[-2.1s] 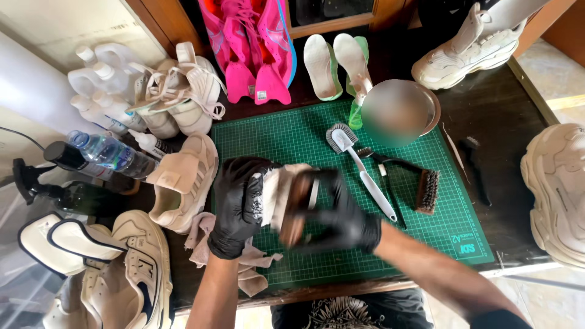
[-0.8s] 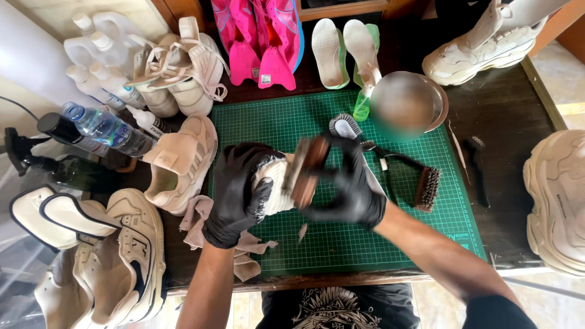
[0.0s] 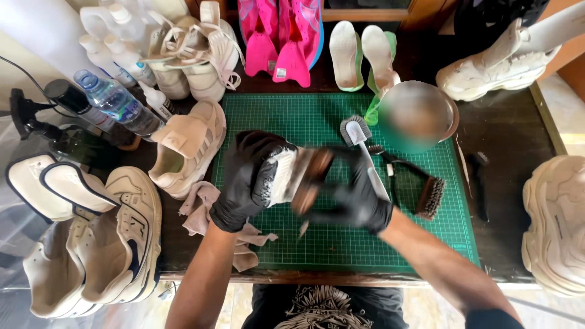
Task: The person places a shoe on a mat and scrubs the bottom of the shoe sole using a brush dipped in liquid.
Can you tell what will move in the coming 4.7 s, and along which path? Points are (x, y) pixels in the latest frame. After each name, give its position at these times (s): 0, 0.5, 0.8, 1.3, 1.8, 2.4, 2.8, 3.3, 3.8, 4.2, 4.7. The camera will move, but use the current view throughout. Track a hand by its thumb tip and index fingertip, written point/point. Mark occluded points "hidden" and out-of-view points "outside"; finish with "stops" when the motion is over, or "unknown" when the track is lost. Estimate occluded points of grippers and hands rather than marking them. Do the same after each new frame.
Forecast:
beige sneaker with textured sole: (285, 174) (291, 166) (290, 164) (292, 164) (287, 164) (294, 164) (300, 162) (300, 162) (293, 171) (301, 166) (306, 166)
wooden block scrub brush: (309, 181) (295, 209) (297, 205) (301, 203) (318, 171) (324, 172) (303, 206) (309, 198) (327, 156) (317, 189) (330, 182)
left hand: (278, 159)/(282, 149) (278, 159)/(286, 140) (277, 154)/(283, 134) (272, 148)/(284, 132) (273, 146)/(284, 126) (277, 140)/(290, 133) (276, 131)/(291, 129) (282, 138)/(297, 134) (279, 158)/(291, 145) (295, 209)/(280, 169) (312, 215)/(295, 179)
right hand: (301, 213)/(304, 184) (293, 240)/(290, 220) (292, 235)/(290, 210) (291, 236)/(292, 207) (308, 201)/(316, 168) (311, 202)/(318, 171) (295, 232)/(294, 213) (298, 232)/(299, 200) (315, 185)/(330, 152) (305, 212)/(323, 186) (317, 194)/(333, 177)

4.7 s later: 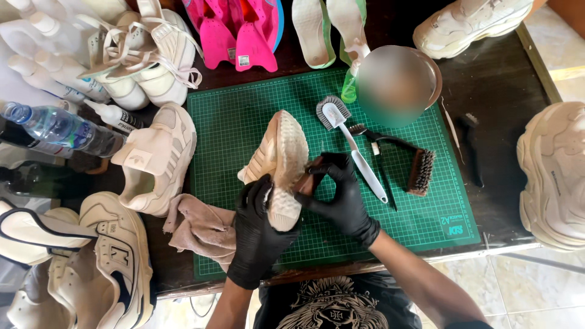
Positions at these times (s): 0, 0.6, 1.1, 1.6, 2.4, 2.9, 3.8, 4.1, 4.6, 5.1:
wooden block scrub brush: (307, 180) (293, 168) (292, 183) (275, 206) (291, 190) (305, 174) (283, 209) (279, 215) (289, 163) (290, 167)
left hand: (297, 214)/(270, 182) (298, 226)/(268, 182) (295, 224)/(268, 182) (291, 227)/(264, 182) (295, 233)/(263, 183) (285, 233)/(265, 186) (273, 209)/(274, 180) (288, 234)/(267, 185) (293, 237)/(268, 189) (293, 232)/(264, 177)
right hand: (295, 196)/(310, 173) (285, 191)/(292, 158) (287, 202)/(296, 180) (264, 240)/(270, 204) (281, 210)/(292, 186) (297, 194)/(307, 171) (280, 225)/(286, 192) (270, 232)/(284, 185) (276, 189)/(282, 160) (279, 201)/(287, 166)

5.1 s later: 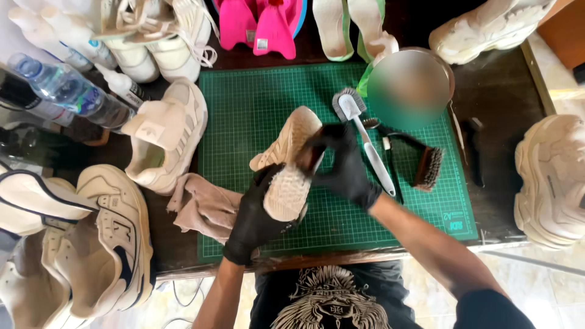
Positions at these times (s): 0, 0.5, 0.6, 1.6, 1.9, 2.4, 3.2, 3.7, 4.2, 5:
wooden block scrub brush: (309, 155) (305, 195) (315, 177) (303, 182) (308, 170) (293, 198) (297, 215) (301, 223) (300, 209) (290, 210)
left hand: (304, 222)/(279, 165) (296, 224)/(275, 169) (297, 227)/(276, 171) (304, 222)/(281, 173) (306, 225)/(285, 175) (306, 235)/(285, 174) (306, 221)/(281, 170) (294, 222)/(273, 169) stops
right hand: (295, 188)/(305, 155) (295, 225)/(305, 196) (300, 205)/(307, 193) (292, 210)/(302, 179) (295, 194)/(307, 161) (282, 229)/(286, 192) (292, 244)/(297, 207) (298, 240)/(304, 208) (297, 219)/(306, 186) (286, 215)/(293, 182)

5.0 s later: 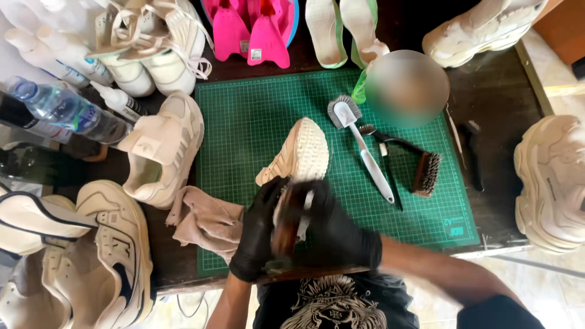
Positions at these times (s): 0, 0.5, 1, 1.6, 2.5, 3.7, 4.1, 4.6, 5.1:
beige sneaker with textured sole: (296, 167) (298, 167) (298, 168) (295, 174) (283, 206) (278, 201) (279, 199) (278, 198) (288, 207)
wooden block scrub brush: (289, 219) (291, 217) (292, 224) (308, 211) (312, 151) (306, 187) (320, 177) (320, 180) (310, 172)
left hand: (297, 227)/(287, 180) (301, 226)/(287, 182) (295, 220)/(281, 179) (298, 216)/(278, 177) (269, 231)/(270, 199) (271, 229)/(264, 193) (260, 215)/(265, 197) (263, 215)/(267, 200) (295, 250)/(275, 197)
right hand: (286, 225)/(291, 190) (287, 236)/(291, 204) (292, 241)/(297, 204) (299, 248)/(301, 217) (298, 179)/(301, 154) (295, 210)/(298, 186) (313, 178)/(315, 167) (312, 194)/(313, 182) (296, 197)/(299, 181)

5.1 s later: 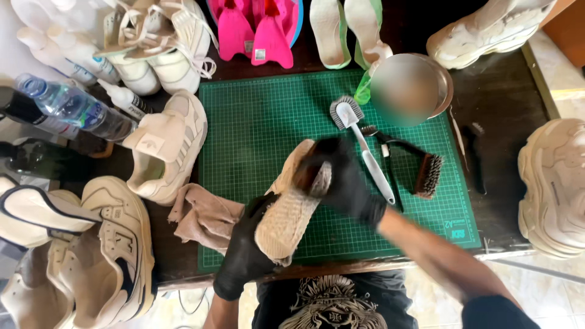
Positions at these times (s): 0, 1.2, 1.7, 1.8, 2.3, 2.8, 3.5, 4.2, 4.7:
beige sneaker with textured sole: (287, 205) (301, 184) (302, 182) (300, 198) (299, 190) (308, 190) (306, 173) (311, 187) (309, 178)
wooden block scrub brush: (309, 171) (306, 215) (300, 225) (327, 173) (332, 177) (333, 185) (359, 175) (324, 216) (330, 211)
left hand: (292, 248)/(274, 195) (299, 241)/(287, 195) (299, 237)/(289, 196) (307, 249)/(288, 197) (305, 247)/(285, 194) (294, 236)/(292, 188) (322, 204)/(309, 143) (313, 213)/(304, 179) (305, 188)/(297, 157)
right hand: (295, 195)/(298, 179) (294, 245)/(296, 216) (291, 245)/(295, 221) (313, 195)/(320, 183) (326, 228)/(313, 212) (320, 205)/(330, 179) (344, 205)/(363, 176) (304, 247)/(312, 216) (307, 250)/(316, 219)

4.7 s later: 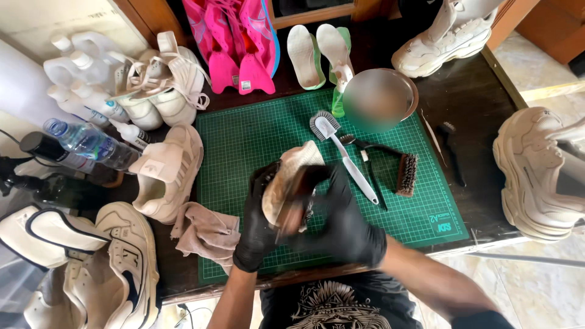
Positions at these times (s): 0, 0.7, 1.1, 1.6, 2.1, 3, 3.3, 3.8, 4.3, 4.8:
beige sneaker with textured sole: (287, 181) (280, 184) (256, 194) (264, 190) (258, 183) (256, 174) (279, 152) (278, 153) (276, 147) (272, 150)
wooden block scrub brush: (295, 201) (297, 210) (324, 183) (449, 153) (426, 146) (412, 143) (415, 145) (413, 146) stops
small black curved-handle brush: (373, 146) (373, 146) (373, 146) (373, 146) (373, 146) (373, 146) (373, 146) (371, 123) (393, 101) (325, 121)
left hand: (284, 190)/(275, 164) (284, 213)/(269, 193) (254, 207)/(250, 203) (255, 197)/(270, 207) (232, 182)/(268, 200) (259, 187)/(243, 187) (285, 165)/(257, 135) (294, 169)/(269, 122) (285, 161)/(263, 111) (262, 139)/(248, 104)
right hand: (279, 238)/(282, 208) (288, 224)/(301, 205) (320, 203)/(329, 179) (447, 156)/(453, 142) (442, 152)/(435, 151) (372, 168)/(380, 161) (367, 156)/(372, 154) (378, 130)/(380, 124) (394, 100)/(399, 103) (336, 130)/(320, 115)

